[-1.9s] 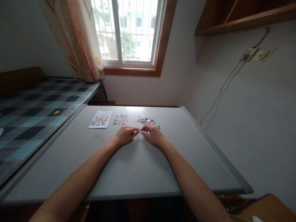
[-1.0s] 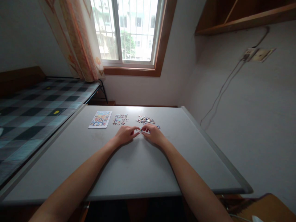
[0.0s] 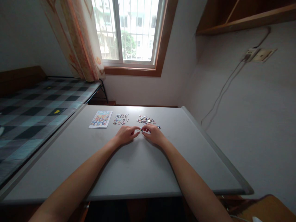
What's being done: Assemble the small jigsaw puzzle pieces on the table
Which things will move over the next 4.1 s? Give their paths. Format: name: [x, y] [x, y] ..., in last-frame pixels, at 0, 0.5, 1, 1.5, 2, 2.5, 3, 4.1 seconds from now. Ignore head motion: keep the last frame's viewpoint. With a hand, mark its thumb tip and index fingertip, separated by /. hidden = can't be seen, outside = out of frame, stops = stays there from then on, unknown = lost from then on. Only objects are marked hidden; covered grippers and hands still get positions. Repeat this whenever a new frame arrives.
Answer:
small jigsaw puzzle piece: [141, 129] [137, 127] [127, 125] stops
left hand: [139, 133]/[139, 130] [136, 129]/[136, 127] [126, 125]/[126, 122] [129, 126]/[127, 126] [127, 124]/[126, 126] [132, 127]/[132, 125] [136, 131]/[137, 127] [137, 131]/[137, 129]
right hand: [143, 133]/[142, 132] [143, 132]/[141, 128] [143, 132]/[141, 129] [143, 131]/[142, 132] [143, 132]/[141, 133] [143, 131]/[141, 132] [141, 133]/[139, 130] [138, 128]/[138, 124]

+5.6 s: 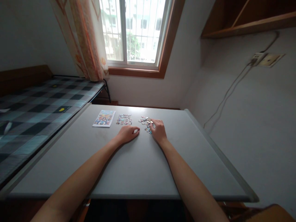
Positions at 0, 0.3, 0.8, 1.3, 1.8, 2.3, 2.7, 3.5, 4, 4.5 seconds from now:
small colorful jigsaw puzzle piece: [151, 125] [150, 124] [141, 127] stops
right hand: [151, 124]/[149, 120] [151, 124]/[149, 122] [143, 129]/[140, 128] [142, 130]/[139, 127] [143, 129]/[141, 128] [142, 129]/[142, 130] [144, 127]/[143, 129] [143, 129]/[142, 128] stops

